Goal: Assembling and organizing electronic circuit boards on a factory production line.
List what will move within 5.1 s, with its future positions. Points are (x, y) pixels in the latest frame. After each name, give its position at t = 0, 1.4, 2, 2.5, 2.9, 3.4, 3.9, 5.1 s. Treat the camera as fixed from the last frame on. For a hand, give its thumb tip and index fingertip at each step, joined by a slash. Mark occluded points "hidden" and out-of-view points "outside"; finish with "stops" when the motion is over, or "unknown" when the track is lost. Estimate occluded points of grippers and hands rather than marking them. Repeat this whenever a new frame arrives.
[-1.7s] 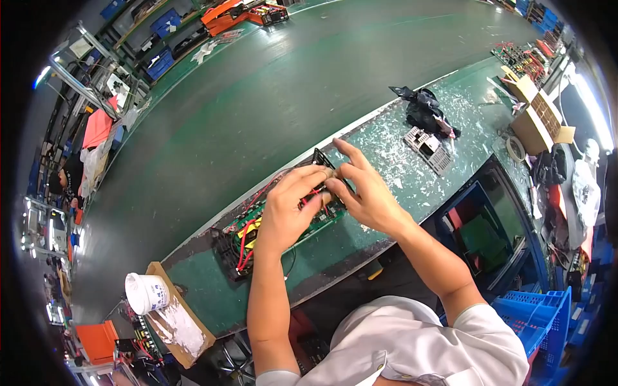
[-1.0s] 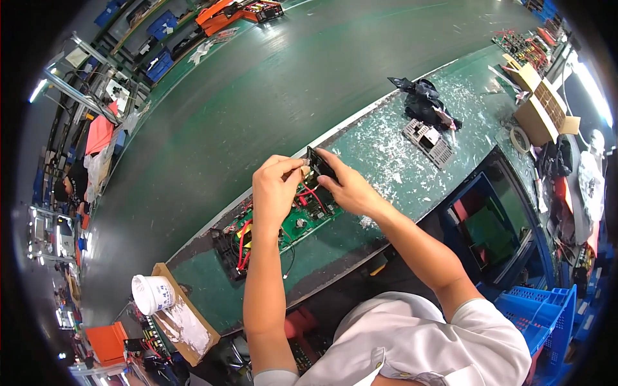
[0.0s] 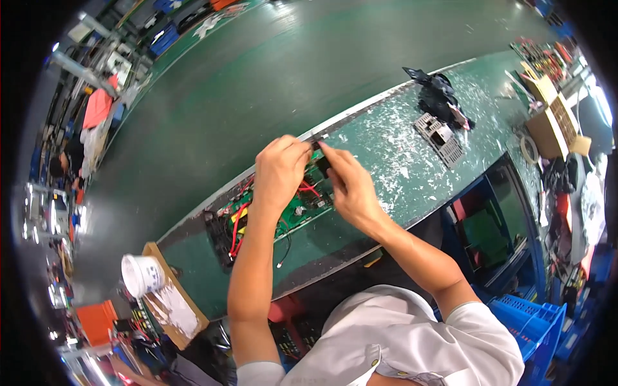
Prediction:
black vented end panel with red wires: (323, 166) (329, 150) (339, 149) stops
left hand: (304, 152)/(306, 145) (204, 170)/(205, 159) (212, 182)/(210, 182) (191, 216)/(192, 202) (291, 273)/(294, 259) (301, 270)/(298, 260) (311, 264)/(306, 256) (302, 199)/(297, 184)
right hand: (332, 173)/(324, 145) (307, 266)/(307, 260) (364, 159)/(359, 150) (300, 281)/(287, 271) (342, 243)/(336, 218) (320, 254)/(327, 241) (326, 233)/(325, 225) (311, 192)/(314, 194)

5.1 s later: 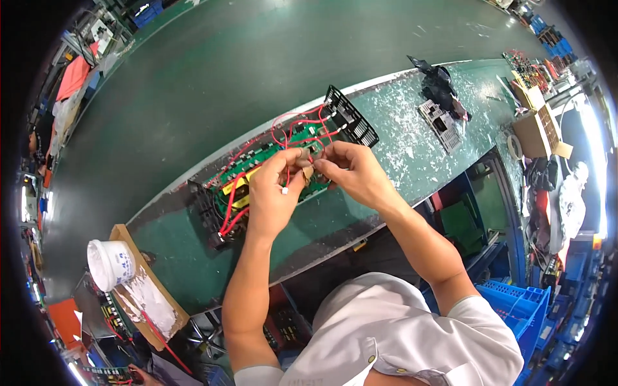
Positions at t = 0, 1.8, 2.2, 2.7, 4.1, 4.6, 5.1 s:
left hand: (306, 170)/(302, 154) (309, 180)/(307, 136) (308, 174)/(303, 136) (306, 173)/(304, 154) (313, 189)/(316, 178) stops
right hand: (318, 163)/(319, 166) (348, 160)/(349, 162) (332, 153)/(330, 153) (318, 165)/(316, 160) (338, 176)/(343, 173) (335, 181)/(338, 176) (456, 109)/(461, 111)

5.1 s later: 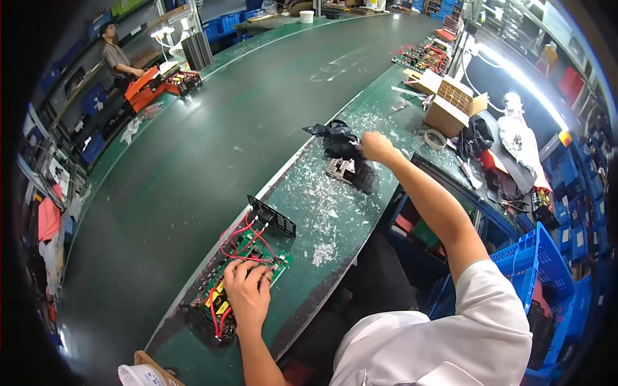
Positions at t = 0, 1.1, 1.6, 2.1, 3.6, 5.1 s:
glue applicator wrapped in black cloth: (338, 140) (356, 204) (323, 246) (316, 252) (321, 248) (356, 137)
left hand: (266, 277)/(263, 270) (265, 275)/(263, 269) (266, 273)/(265, 257) (266, 273)/(262, 256) (266, 271)/(262, 255) (172, 296)/(166, 287)
right hand: (362, 146)/(368, 144) (332, 220)/(327, 214) (299, 257)/(294, 254) (301, 259)/(292, 252) (301, 257)/(296, 249) (365, 166)/(366, 152)

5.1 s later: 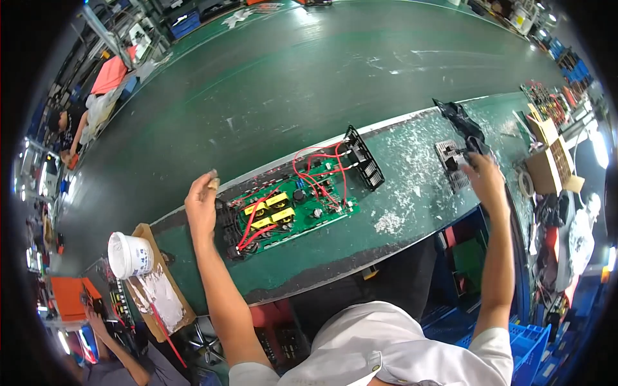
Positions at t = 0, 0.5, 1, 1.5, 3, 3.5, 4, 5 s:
green circuit board with yellow transformers and red wires: (288, 206) (288, 206) (306, 198) (295, 202) (117, 284) stops
left hand: (213, 184)/(212, 172) (290, 217)/(287, 192) (287, 216)/(286, 192) (252, 222)/(229, 207) (105, 367)/(98, 342) (301, 327)/(297, 326) (323, 310)/(321, 313) (291, 324)/(287, 328)
right hand: (466, 167)/(473, 155) (449, 172)/(468, 157) (459, 169)/(472, 154) (400, 177)/(406, 154) (288, 230)/(280, 218) (285, 215)/(277, 205) (281, 217)/(275, 208) (281, 227)/(274, 219)

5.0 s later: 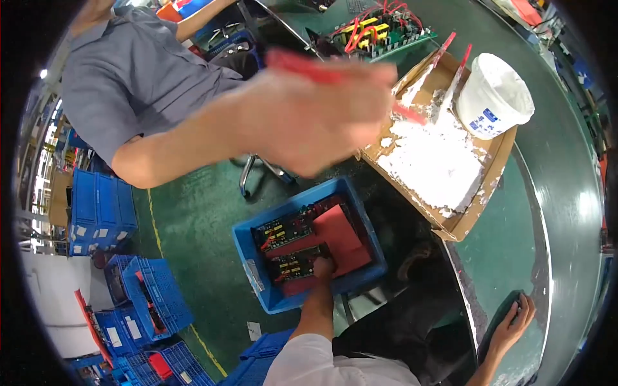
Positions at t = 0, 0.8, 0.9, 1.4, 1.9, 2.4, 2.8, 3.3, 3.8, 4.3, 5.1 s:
left hand: (344, 259)/(337, 253) (291, 292)/(289, 288) (271, 301)/(269, 298) (152, 371)/(150, 372) outside (194, 252)/(185, 245) (192, 381)/(183, 378) outside outside outside outside
right hand: (521, 309)/(526, 301) (475, 332)/(493, 313) (468, 340)/(487, 318) (467, 296)/(459, 282) (464, 293)/(457, 280) (455, 302)/(455, 287) (469, 300)/(468, 279) (467, 302)/(482, 272) (467, 299)/(478, 270) (465, 303)/(474, 274) (473, 294)/(480, 268)

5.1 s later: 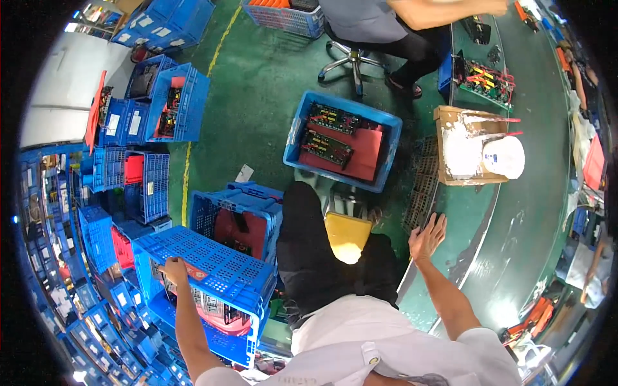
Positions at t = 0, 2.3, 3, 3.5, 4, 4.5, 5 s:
blue plastic crate of black panels: (205, 294) (205, 294) (189, 272) (151, 205) (152, 198) (163, 165) (164, 158)
green circuit board with wired black socket panel: hidden hidden hidden (217, 271) (217, 271) (232, 261) (231, 261)
left hand: (177, 260)/(174, 260) (238, 250)/(256, 262) (242, 282)/(253, 289) (164, 192)/(170, 198) (174, 194)/(179, 202) (237, 215)/(249, 209) (239, 214)/(239, 209)
right hand: (421, 228)/(436, 212) (125, 254)/(130, 252) (135, 250)/(138, 252) (106, 186)/(106, 186) (109, 176)/(111, 173) (107, 172)/(108, 167) (107, 167)/(108, 161)

